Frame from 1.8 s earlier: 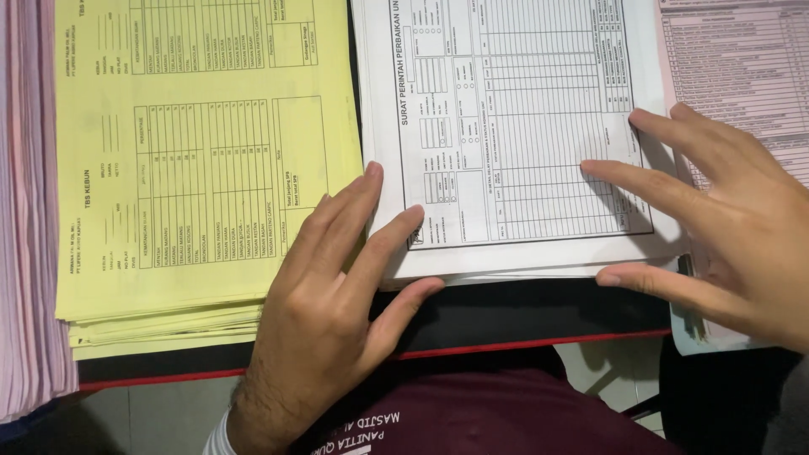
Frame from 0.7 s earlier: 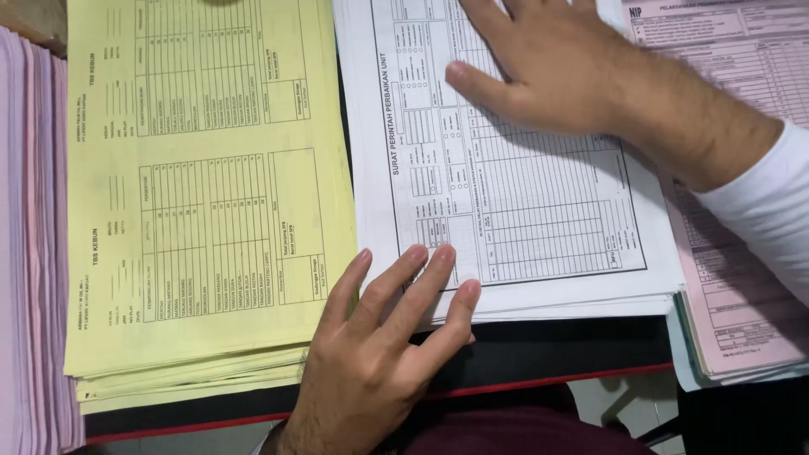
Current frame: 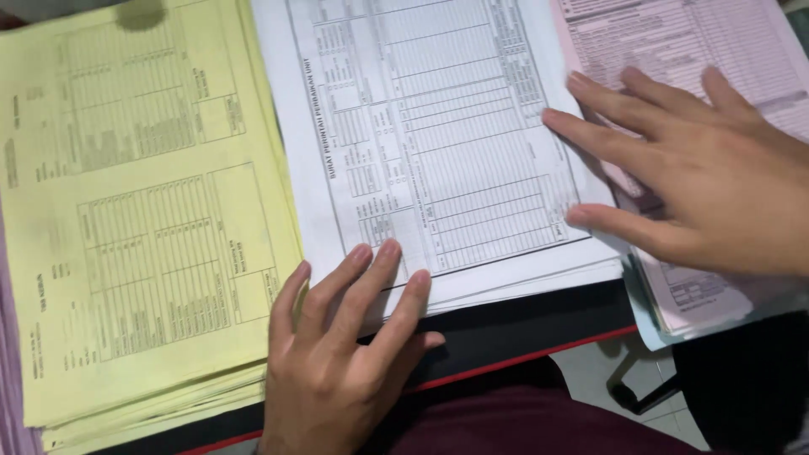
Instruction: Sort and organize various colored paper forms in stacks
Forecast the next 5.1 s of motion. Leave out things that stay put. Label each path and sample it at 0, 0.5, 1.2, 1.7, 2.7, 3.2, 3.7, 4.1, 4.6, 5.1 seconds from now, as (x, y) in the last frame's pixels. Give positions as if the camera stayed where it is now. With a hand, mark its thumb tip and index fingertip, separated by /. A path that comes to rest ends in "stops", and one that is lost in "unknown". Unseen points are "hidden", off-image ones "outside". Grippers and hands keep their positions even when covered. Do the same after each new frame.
pink checklist form with dark print: (676, 70) (676, 70) (676, 70) (713, 120) (702, 133) (590, 158) (390, 203) (114, 284) outside outside
left hand: (443, 327)/(424, 280) (447, 328)/(421, 278) (434, 329)/(407, 277) (435, 329)/(409, 277) (435, 333)/(414, 278) (445, 329)/(410, 267) outside/(317, 395) outside outside outside
right hand: (573, 224)/(549, 112) (673, 305)/(695, 189) (688, 290)/(688, 207) outside outside unknown

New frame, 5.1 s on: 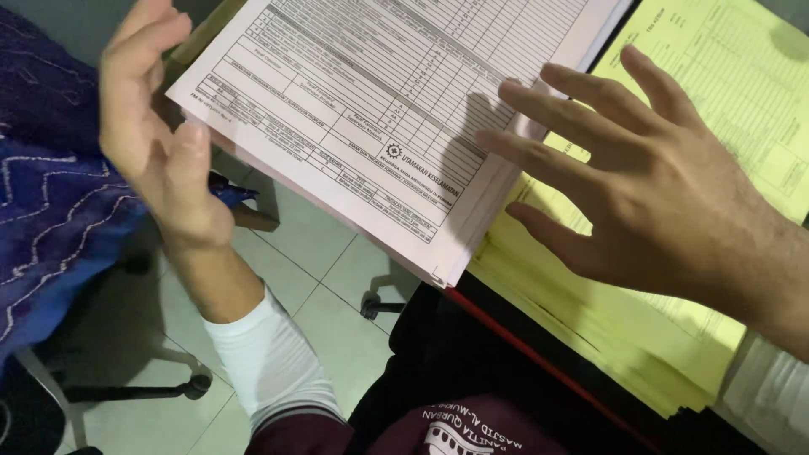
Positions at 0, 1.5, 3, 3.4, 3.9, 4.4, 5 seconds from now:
pink checklist form with dark print: (430, 57) (423, 14) (382, 35) stops
left hand: (191, 129)/(182, 27) (368, 273)/(378, 194) (443, 196)/(365, 38) (441, 193)/(373, 39) (416, 202)/(412, 137) (750, 453)/outside outside
right hand: (521, 215)/(480, 142) (365, 156)/(307, 72) (452, 33)/outside (496, 250)/(441, 153) outside outside outside

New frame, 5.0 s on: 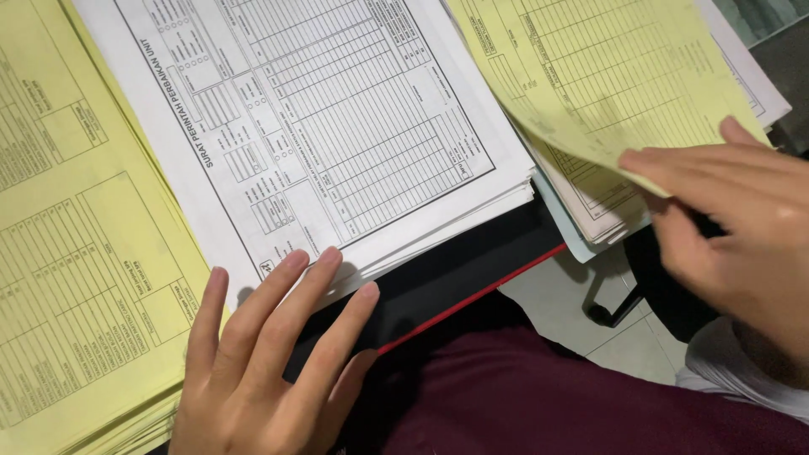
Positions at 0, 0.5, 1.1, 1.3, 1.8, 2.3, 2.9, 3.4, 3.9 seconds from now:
yellow form with long ruled table: (607, 63) (570, 79) (179, 233) (109, 260) (19, 280) (55, 244) stops
left hand: (371, 329)/(371, 286) (352, 354)/(374, 296) (90, 449)/(104, 427) outside (130, 448)/outside (130, 403)/(72, 382) (115, 404)/(71, 377) (111, 398)/(66, 387) (104, 403)/(63, 376)
right hand: (663, 199)/(631, 157) (657, 233)/(658, 182) (359, 352)/(321, 334) (307, 345)/(270, 344) (120, 411)/(84, 383) (131, 418)/(71, 370) outside (2, 346)/outside outside

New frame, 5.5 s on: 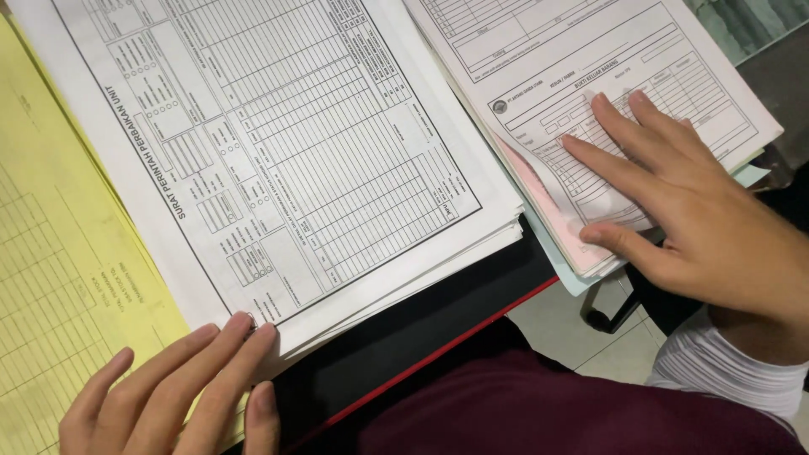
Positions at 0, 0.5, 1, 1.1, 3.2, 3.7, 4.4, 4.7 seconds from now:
white Bukti Keluar Barang form: (582, 70) (631, 32) (269, 195) (237, 195) (257, 100) stops
left hand: (248, 366)/(264, 330) (240, 361)/(251, 337) (233, 434)/(275, 420) (225, 426)/(244, 406) (297, 364)/(279, 330) (315, 364)/(284, 312) (312, 353)/(302, 299) (312, 348)/(304, 297)
right hand: (591, 236)/(571, 139) (749, 124)/(731, 108) (394, 391)/(349, 332) (365, 401)/(329, 329) (212, 116)/(253, 65) (391, 319)/(308, 240) (581, 242)/(561, 121) (579, 241)/(555, 130)

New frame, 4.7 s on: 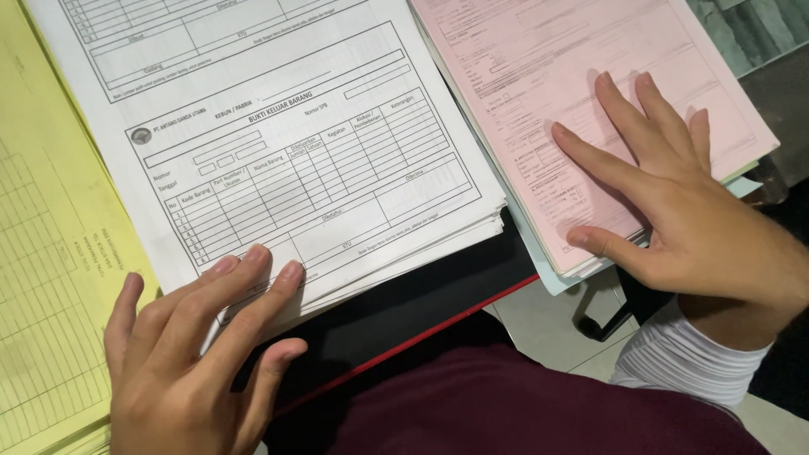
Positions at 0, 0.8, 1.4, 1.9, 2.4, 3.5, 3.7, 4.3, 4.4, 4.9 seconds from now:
pink form with faint print: (569, 70) (589, 80) (561, 78) (609, 54) (529, 79) outside outside outside outside outside
left hand: (294, 328)/(290, 276) (329, 300)/(286, 279) (315, 299)/(298, 274) (314, 301)/(288, 284) (330, 305)/(262, 257) outside outside outside outside outside
right hand: (569, 243)/(553, 130) (690, 188)/(653, 113) (692, 194)/(650, 166) (771, 128)/(747, 128) (626, 261)/(626, 234) (240, 384)/(122, 401) (38, 454)/outside outside outside outside

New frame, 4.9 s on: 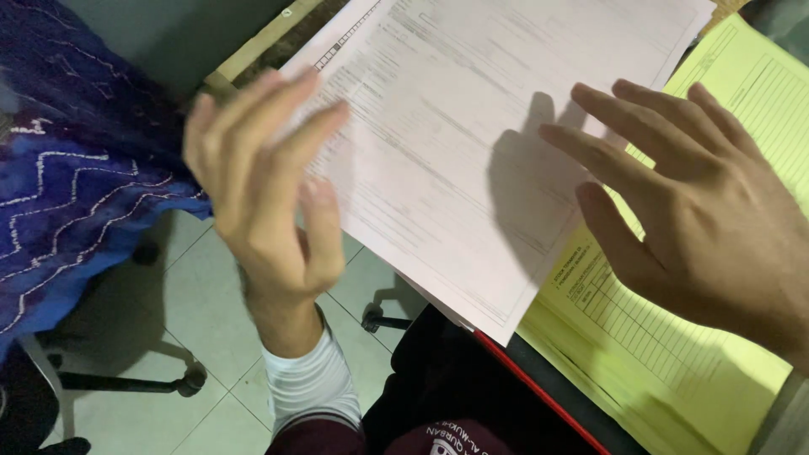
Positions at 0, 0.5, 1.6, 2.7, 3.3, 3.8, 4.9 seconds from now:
left hand: (324, 180)/(340, 111) (405, 176)/(417, 135) (448, 237)/(441, 173) (477, 233)/(435, 167) outside outside outside
right hand: (587, 197)/(554, 126) (500, 165)/(465, 86) (499, 55)/outside (679, 436)/(608, 293) outside outside outside

